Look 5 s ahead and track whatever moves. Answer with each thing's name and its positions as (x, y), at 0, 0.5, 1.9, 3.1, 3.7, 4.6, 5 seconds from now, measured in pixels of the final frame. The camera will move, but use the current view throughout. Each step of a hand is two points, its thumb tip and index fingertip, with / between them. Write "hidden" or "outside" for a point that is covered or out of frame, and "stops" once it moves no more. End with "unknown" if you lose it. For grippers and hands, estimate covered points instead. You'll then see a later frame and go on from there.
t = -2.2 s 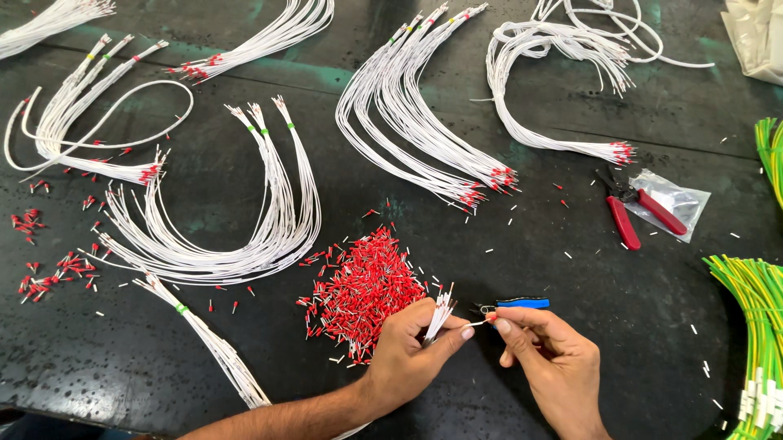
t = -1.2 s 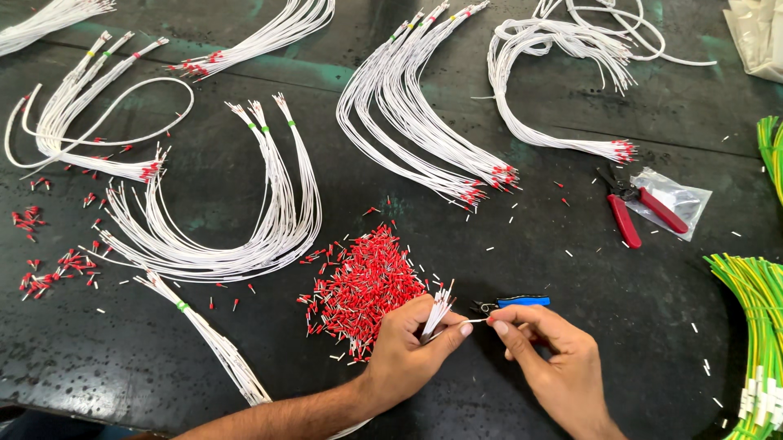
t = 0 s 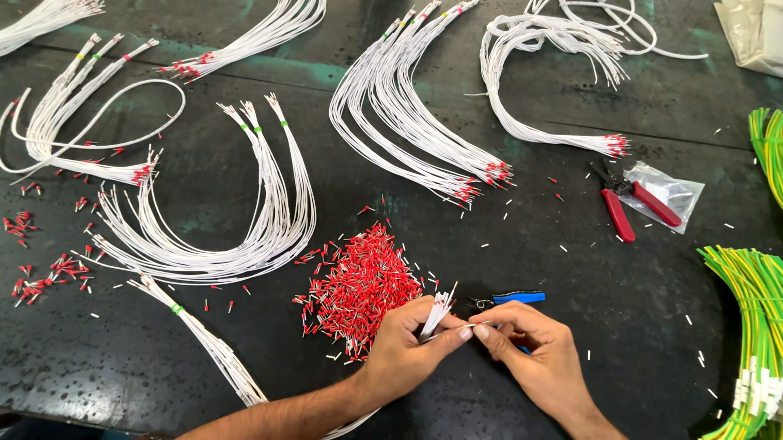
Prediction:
white wire bundle with green tape: (433, 319) (423, 310) (440, 322) (435, 316) (455, 325) (437, 320) (437, 320)
left hand: (465, 335)/(463, 332) (452, 316)/(454, 312) (463, 335)/(463, 329) (456, 329)/(452, 321) (447, 342)/(465, 339) (451, 347)/(452, 334) (452, 346)/(452, 335)
right hand: (482, 333)/(476, 323) (464, 342)/(471, 316) (508, 298)/(496, 291) (516, 301)/(505, 290) (504, 319)/(500, 300) stops

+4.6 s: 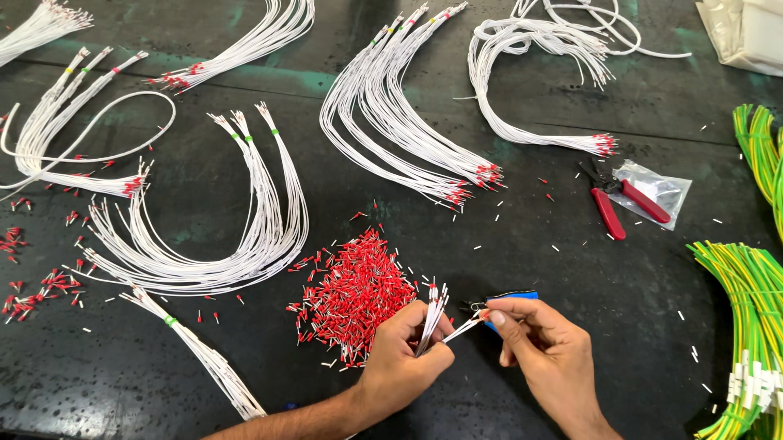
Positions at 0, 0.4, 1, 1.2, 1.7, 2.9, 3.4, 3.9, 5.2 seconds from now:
right hand: (500, 318)/(491, 304) (499, 319)/(491, 306) (500, 320)/(493, 305) (500, 321)/(492, 308) (495, 321)/(488, 309) (488, 319)/(481, 310) (471, 334)/(464, 324) (457, 346)/(455, 323) (455, 338)/(447, 335)

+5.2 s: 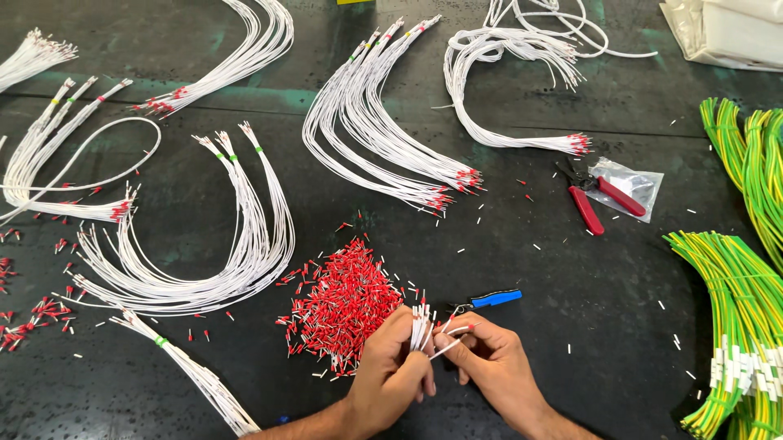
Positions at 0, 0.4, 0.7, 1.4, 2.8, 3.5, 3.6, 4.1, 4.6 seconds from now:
white wire bundle with green tape: (421, 334) (426, 335) (434, 345) (389, 255) (411, 310) (419, 316) (420, 315) (408, 311) (412, 309)
left hand: (419, 353)/(429, 352) (422, 352)/(448, 343) (427, 361)/(450, 361) (381, 278)/(388, 284) (413, 325)/(432, 303) (431, 336)/(428, 328) (430, 335)/(428, 327) (415, 326)/(422, 313) (424, 321)/(425, 315)
right hand: (444, 342)/(436, 339) (442, 337)/(431, 339) (445, 341)/(432, 343) (401, 400)/(395, 376) (442, 338)/(441, 320) (503, 293)/(499, 275) (504, 299)/(503, 276) (478, 324)/(472, 304) (476, 326)/(477, 314)

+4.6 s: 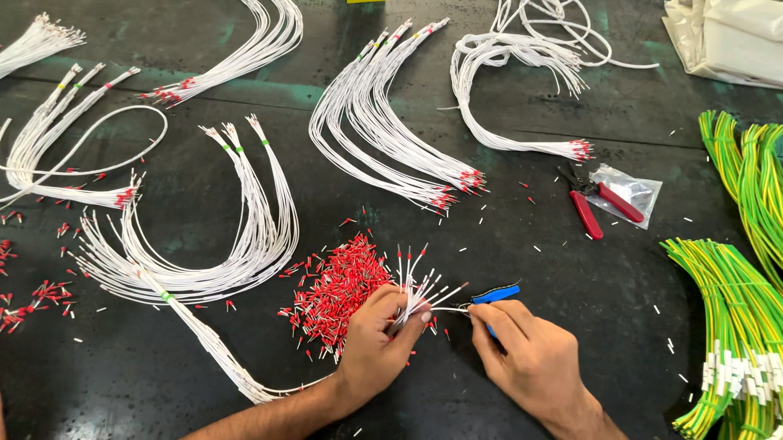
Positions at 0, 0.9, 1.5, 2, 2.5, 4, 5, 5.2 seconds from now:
white wire bundle with green tape: (412, 304) (403, 300) (411, 308) (420, 308) (424, 310) (425, 313) (429, 320) (429, 320)
left hand: (424, 317)/(425, 311) (415, 316)/(412, 311) (419, 331)/(414, 325) (427, 326)/(426, 324) (432, 327)/(427, 329) (434, 331)/(427, 330) (437, 337)/(431, 333) (438, 337)/(429, 333)
right hand: (476, 323)/(477, 311) (447, 341)/(443, 317) (439, 348)/(436, 334) (480, 312)/(482, 291) (501, 304)/(491, 290) (491, 309)/(486, 296) stops

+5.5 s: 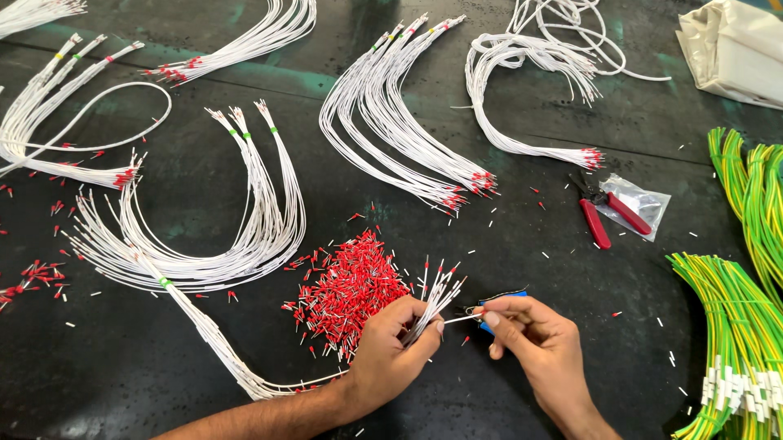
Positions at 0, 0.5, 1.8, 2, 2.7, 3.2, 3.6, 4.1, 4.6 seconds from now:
white wire bundle with green tape: (431, 309) (416, 297) (433, 320) (434, 320) (431, 315) (419, 313) (421, 304) (427, 296) (420, 299)
small red ferrule: (478, 315) (459, 284) hidden hidden hidden hidden hidden hidden hidden
left hand: (438, 329)/(436, 329) (421, 323)/(420, 319) (438, 340)/(435, 336) (438, 342)/(436, 339) (436, 339)/(431, 333) (421, 328)/(427, 334) (431, 325)/(446, 333) (427, 317)/(442, 313) (427, 326)/(426, 319)
right hand: (493, 320)/(485, 309) (469, 341)/(466, 322) (502, 306)/(494, 294) (503, 307)/(494, 295) (514, 299)/(519, 274) (612, 309)/(617, 304) (618, 307)/(621, 303) (606, 295)/(620, 282) (602, 318)/(607, 307)

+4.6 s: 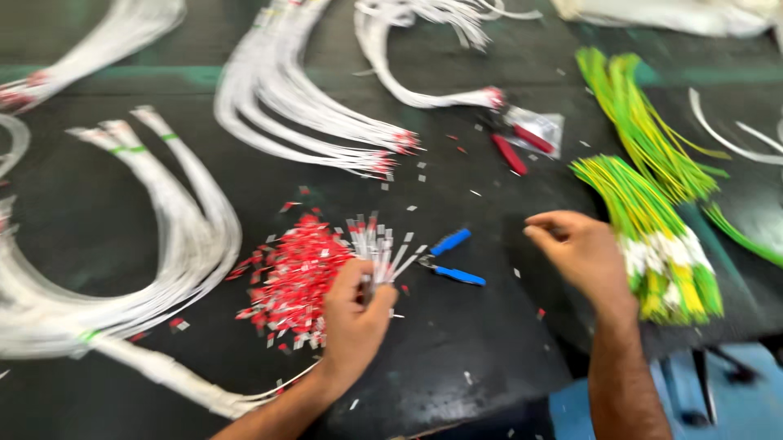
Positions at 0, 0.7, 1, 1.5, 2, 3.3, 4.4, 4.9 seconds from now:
left hand: (387, 289)/(384, 283) (390, 293)/(385, 298) (390, 288)/(384, 291) (387, 271)/(380, 278) (388, 287)/(381, 292) (386, 279)/(383, 283) (386, 283)/(382, 287) (392, 285)/(387, 292)
right hand: (532, 236)/(534, 226) (557, 336)/(542, 319) (510, 306)/(512, 293) (435, 246)/(422, 228) (431, 269)/(412, 251) (422, 264)/(420, 243) (424, 242)/(412, 234) (430, 244)/(421, 240)

